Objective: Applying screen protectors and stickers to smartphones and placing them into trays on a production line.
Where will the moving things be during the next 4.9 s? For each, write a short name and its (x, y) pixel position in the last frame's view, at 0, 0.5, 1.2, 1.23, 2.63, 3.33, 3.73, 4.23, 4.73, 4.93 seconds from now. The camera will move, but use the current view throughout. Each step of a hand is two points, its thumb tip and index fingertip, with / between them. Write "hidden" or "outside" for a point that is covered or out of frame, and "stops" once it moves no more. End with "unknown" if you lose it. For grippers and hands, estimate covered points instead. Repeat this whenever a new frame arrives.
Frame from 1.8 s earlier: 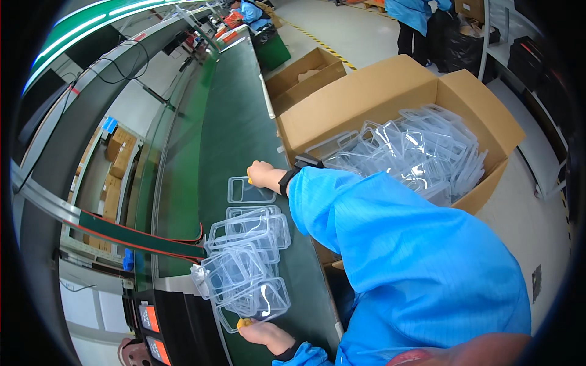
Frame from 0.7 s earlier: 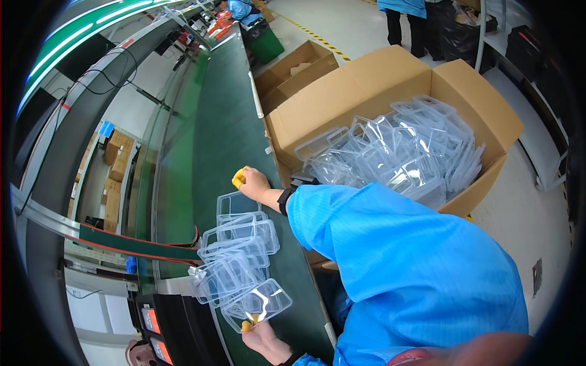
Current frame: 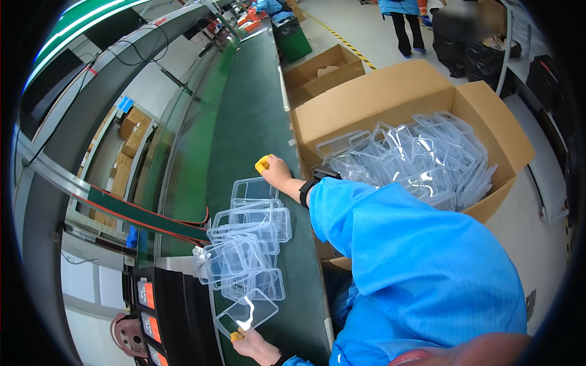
clear phone case: (246, 314) (258, 305) (250, 286) (251, 282) (240, 281) stops
left hand: (237, 328)/(240, 327) (230, 329)/(230, 323) (263, 270)/(239, 282) (262, 269)/(239, 279) outside outside outside outside outside outside
right hand: (260, 168)/(262, 164) (264, 159)/(264, 155) (239, 226)/(234, 220) (241, 243)/(234, 236) (268, 326)/(261, 324) (275, 334)/(256, 333) (286, 339)/(263, 337) (283, 345)/(262, 339) (274, 359)/(253, 351) (279, 350)/(257, 344)

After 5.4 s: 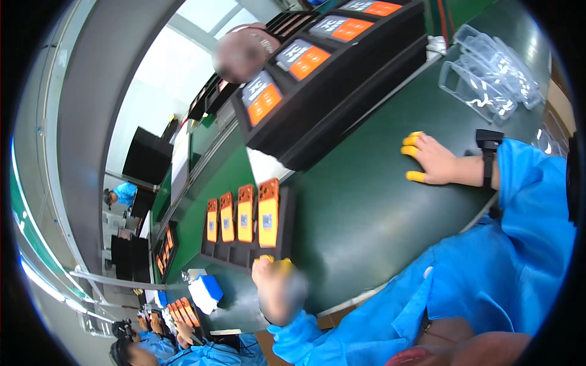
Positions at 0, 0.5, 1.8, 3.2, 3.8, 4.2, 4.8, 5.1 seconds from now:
clear phone case: (465, 92) (465, 92) (457, 163) (462, 156) (458, 156) stops
black foam tray: (247, 231) (314, 244) (338, 223) stops
orange smartphone: (268, 213) (374, 208) (384, 167) (483, 143) (477, 145) (470, 149) stops
orange smartphone: (245, 213) (313, 224) (319, 199) stops
orange smartphone: (227, 217) (270, 240) (286, 231) stops
orange smartphone: (212, 221) (242, 251) (257, 259) stops
left hand: (285, 265)/(274, 265) (388, 253)/(369, 264) (333, 205)/(335, 198) (471, 185)/(434, 154) (455, 173)/(441, 166) (445, 168)/(434, 163) (456, 167)/(433, 136) (451, 167)/(433, 139)
right hand: (409, 176)/(405, 151) (436, 134)/(434, 118) (464, 145)/(459, 130) (471, 174)/(465, 121) (470, 176)/(458, 124) (461, 164)/(461, 132) (467, 165)/(459, 146) (465, 166)/(456, 147)

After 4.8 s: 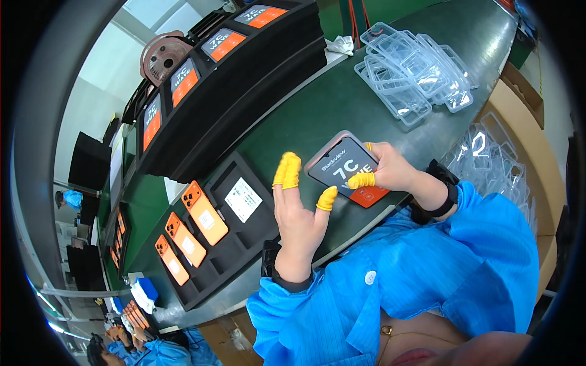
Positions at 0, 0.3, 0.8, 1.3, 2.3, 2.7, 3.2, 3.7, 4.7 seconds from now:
clear phone case: (347, 169) (345, 168) (343, 161) (338, 160) (256, 191) (242, 203) (241, 208) stops
orange smartphone: (348, 170) (346, 169) (344, 162) (338, 161) (256, 191) (242, 203) (241, 208) stops
orange smartphone: (204, 212) (204, 212) (204, 212) (204, 212) (204, 212) (204, 212) (206, 208) (196, 226) (344, 194)
clear phone case: hidden hidden (393, 42) (393, 42) (393, 42) (388, 45) (356, 163) (348, 181) (346, 196)
left hand: (331, 188)/(298, 159) (328, 186)/(302, 159) (352, 206)/(348, 197) (346, 203)/(340, 191) (249, 212)/(251, 201) (243, 213)/(228, 208) (211, 224)/(198, 223) (187, 235)/(188, 224) (343, 222)/(311, 195)
right hand: (349, 184)/(348, 162) (346, 186)/(344, 163) (342, 174)/(338, 155) (334, 166)/(337, 152) (291, 168)/(296, 144) (399, 69)/(401, 57) (351, 160)/(343, 156) (379, 191)/(371, 188) (371, 203)/(342, 171)

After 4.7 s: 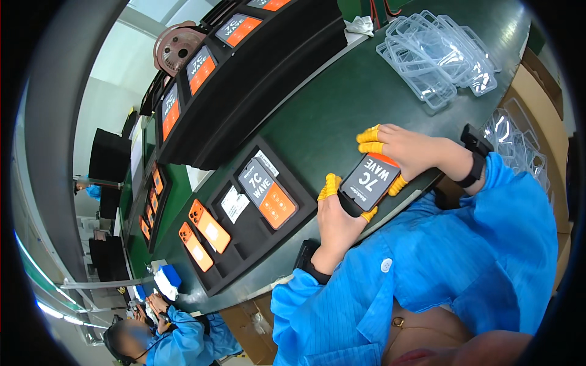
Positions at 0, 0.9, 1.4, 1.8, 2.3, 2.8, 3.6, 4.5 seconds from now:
orange smartphone: (371, 179) (343, 184) (345, 191) (345, 195) (345, 197) (339, 191) (346, 184) (233, 220)
clear phone case: (373, 182) (340, 185) (343, 190) (343, 196) (343, 198) (337, 190) (344, 184) (233, 220)
left hand: (368, 208)/(337, 180) (347, 203)/(326, 190) (333, 206)/(320, 200) (335, 209)/(322, 201) (331, 208)/(318, 203) (321, 203)/(310, 195) (366, 213)/(366, 201) (234, 242)/(240, 236)
right hand: (396, 189)/(368, 155) (353, 201)/(352, 145) (351, 199)/(349, 165) (356, 200)/(356, 171) (358, 202)/(360, 176) (345, 199)/(351, 174) (352, 201)/(344, 173) (403, 95)/(410, 79)

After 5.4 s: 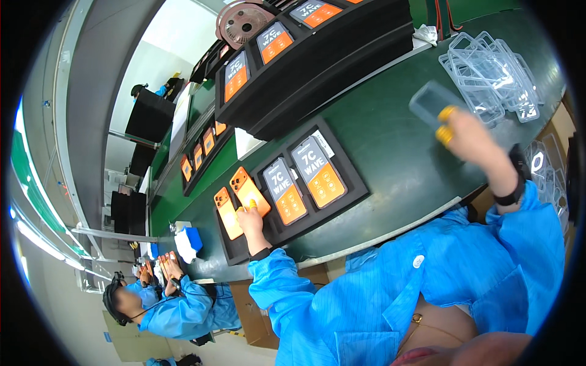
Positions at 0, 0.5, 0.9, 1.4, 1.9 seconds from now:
orange smartphone: (249, 191) (245, 201) (342, 168) (408, 159) (419, 177)
clear phone case: (441, 112) (429, 153) (423, 157) (448, 163) (419, 183)
left hand: (253, 203)/(241, 208) (237, 210)/(231, 199) (318, 186)/(324, 169) (399, 178)/(399, 168) (400, 207)/(387, 164)
right hand: (443, 134)/(447, 122) (452, 138)/(436, 133) (440, 176)/(437, 171) (414, 154)/(404, 148) (431, 192)/(425, 157)

